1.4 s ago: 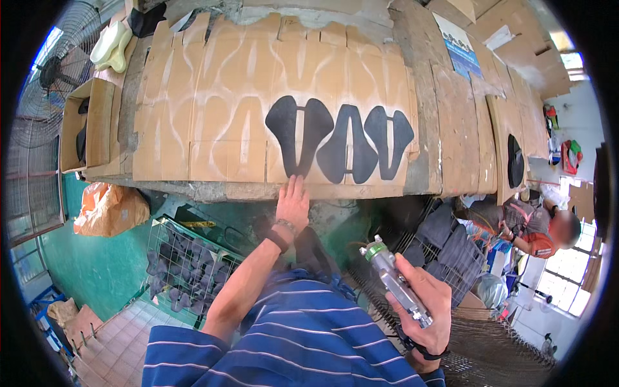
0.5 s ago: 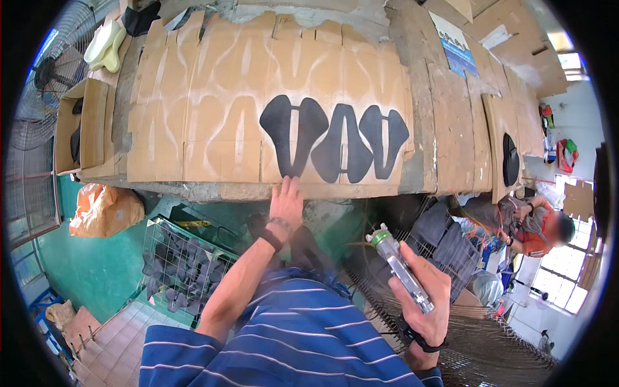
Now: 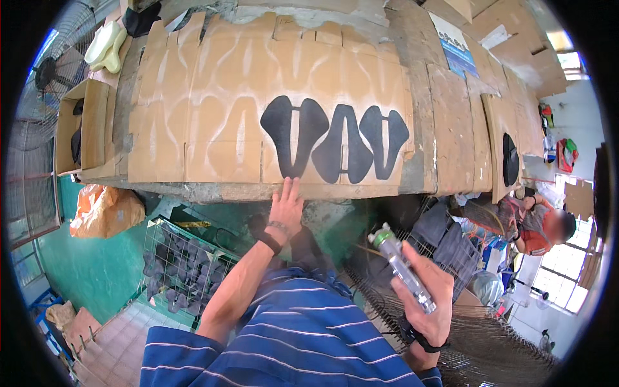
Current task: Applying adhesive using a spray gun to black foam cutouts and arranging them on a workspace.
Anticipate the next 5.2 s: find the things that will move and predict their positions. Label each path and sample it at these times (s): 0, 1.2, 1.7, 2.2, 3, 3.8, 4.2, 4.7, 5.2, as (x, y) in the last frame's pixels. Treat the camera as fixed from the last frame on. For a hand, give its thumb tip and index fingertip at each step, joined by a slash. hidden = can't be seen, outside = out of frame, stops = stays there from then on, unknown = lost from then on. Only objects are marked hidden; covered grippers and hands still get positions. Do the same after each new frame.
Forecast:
silver spray gun with green collar: (400, 268) (405, 273) (409, 263) (402, 270) (412, 272) (395, 283) (381, 269) (377, 268) (380, 290)
left hand: (295, 215)/(297, 202) (292, 215)/(294, 205) (292, 216)/(294, 205) (294, 217)/(293, 210) (298, 213)/(294, 210) (246, 206)/(247, 198) stops
right hand: (396, 285)/(405, 245) (397, 290)/(412, 250) (399, 280)/(416, 241) (397, 284)/(410, 244) (403, 287)/(418, 248) (399, 307)/(396, 261) (382, 290)/(380, 244) (373, 287)/(375, 245) (379, 308)/(380, 269)

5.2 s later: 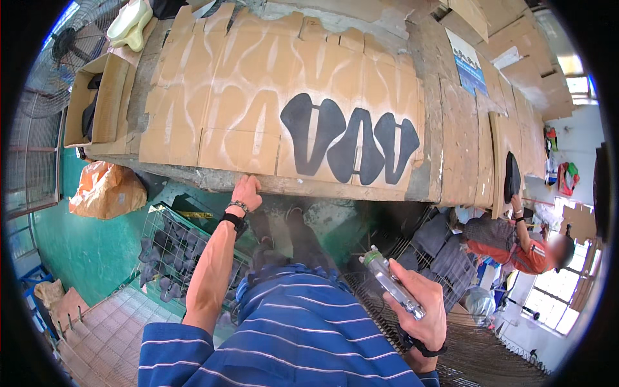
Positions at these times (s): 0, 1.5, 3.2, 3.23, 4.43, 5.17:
silver spray gun with green collar: (392, 283) (391, 264) (398, 282) (401, 280) (400, 301) (389, 282)
left hand: (254, 195)/(256, 187) (255, 195)/(257, 187) (254, 194)/(256, 187) (254, 193)/(256, 187) (254, 190)/(256, 184) (224, 249)/(222, 249)
right hand: (390, 300)/(394, 261) (389, 279)/(397, 239) (397, 299)/(403, 260) (398, 298)/(405, 258) (392, 313)/(409, 281) (379, 298)/(395, 263)

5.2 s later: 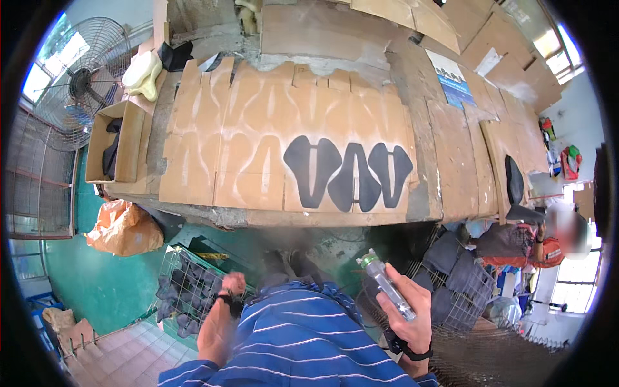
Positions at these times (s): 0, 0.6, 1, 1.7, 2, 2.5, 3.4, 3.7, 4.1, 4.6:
silver spray gun with green collar: (386, 283) (374, 243) (317, 240) (260, 241) (256, 238) (249, 243) (301, 245) (308, 244) (315, 241) (325, 236)
black saddle-shaped foam cutout: (110, 155) (110, 155) (110, 155) (124, 145) (120, 145) (112, 147) (247, 188) (242, 170) (242, 117) (255, 161)
left hand: (241, 282)/(240, 282) (222, 271)/(225, 265) (162, 201)/(162, 197) (127, 162)/(127, 160) (121, 160)/(122, 160) (116, 147)/(119, 143) (236, 209)/(232, 205) (232, 175)/(237, 174) (237, 131)/(245, 125) (255, 187)/(252, 184)
right hand: (379, 300)/(388, 264) (373, 261)/(374, 229) (313, 251)/(317, 228) (252, 251)/(262, 231) (248, 249)/(259, 227) (243, 253)/(254, 232) (297, 254)/(308, 235) (304, 253)/(314, 234) (311, 251)/(320, 228) (321, 245)/(329, 227)

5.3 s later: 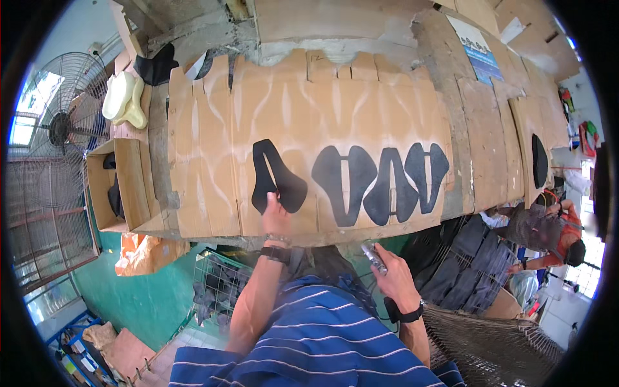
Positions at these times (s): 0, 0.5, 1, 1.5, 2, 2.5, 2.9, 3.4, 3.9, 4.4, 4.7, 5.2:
silver spray gun with green collar: (374, 258) (367, 282) (373, 288) (379, 279) stops
black saddle-shaped foam cutout: (277, 180) (288, 188) (295, 193) (287, 194) (290, 198) (289, 197) (288, 195) stops
left hand: (268, 195)/(274, 191) (300, 209)/(293, 200) (310, 217)/(303, 208) (267, 220)/(262, 220) (283, 160)/(282, 153) (283, 156)/(281, 154) (280, 154)/(280, 151) (279, 154)/(284, 150) (316, 214)/(321, 206) (320, 207)/(318, 199) (323, 210)/(321, 199) (313, 211)/(315, 203)
right hand: (373, 270)/(376, 246) (365, 293)/(371, 270) (372, 299)/(378, 277) (378, 290)/(382, 268) stops

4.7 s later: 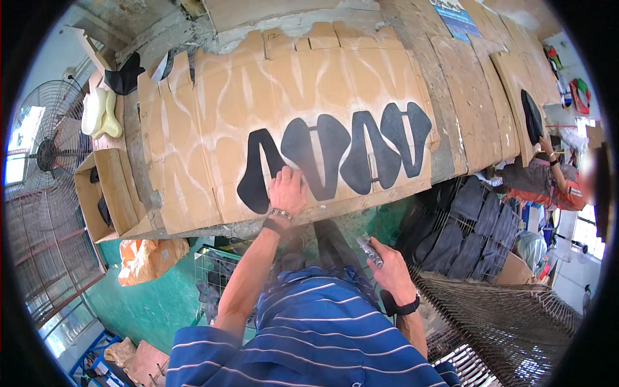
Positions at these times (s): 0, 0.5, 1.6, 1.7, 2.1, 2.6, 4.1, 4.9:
silver spray gun with green collar: (370, 251) (372, 250) (342, 320) (340, 319) (339, 322) (347, 323) (368, 312) (357, 328)
left hand: (304, 185)/(300, 175) (292, 188)/(294, 179) (304, 221)/(287, 197) (304, 222)/(288, 196) (304, 222)/(289, 196) (304, 220)/(289, 193) (331, 223)/(312, 210) (331, 227)/(314, 214)
right hand: (371, 263)/(374, 239) (372, 262)/(375, 239) (349, 337)/(336, 303) (350, 334)/(335, 300) (361, 340)/(333, 302) (346, 336)/(343, 306) (370, 329)/(363, 297) (376, 343)/(347, 311)

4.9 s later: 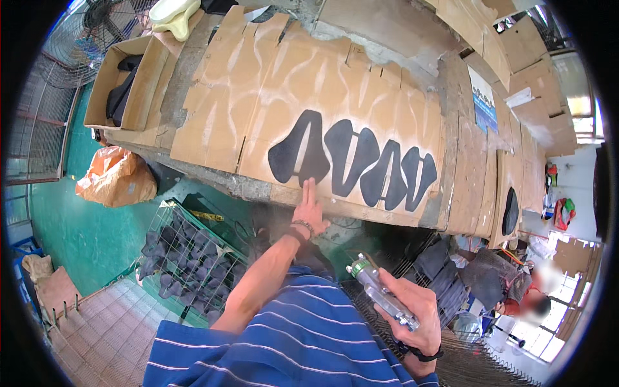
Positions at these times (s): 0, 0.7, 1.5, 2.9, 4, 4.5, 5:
silver spray gun with green collar: (381, 292) (396, 287) (382, 285) (365, 271) (427, 262) (414, 260) (398, 283)
left hand: (328, 224)/(317, 207) (329, 225)/(316, 208) (328, 226)/(318, 210) (337, 245)/(342, 232) (391, 302)/(392, 295) (382, 303)/(386, 298) (268, 249)/(266, 244)
right hand: (389, 315)/(383, 269) (390, 308)/(397, 270) (388, 313)/(385, 263) (357, 284)/(364, 258) (414, 278)/(406, 265) (397, 278)/(393, 262) (387, 295)/(401, 268)

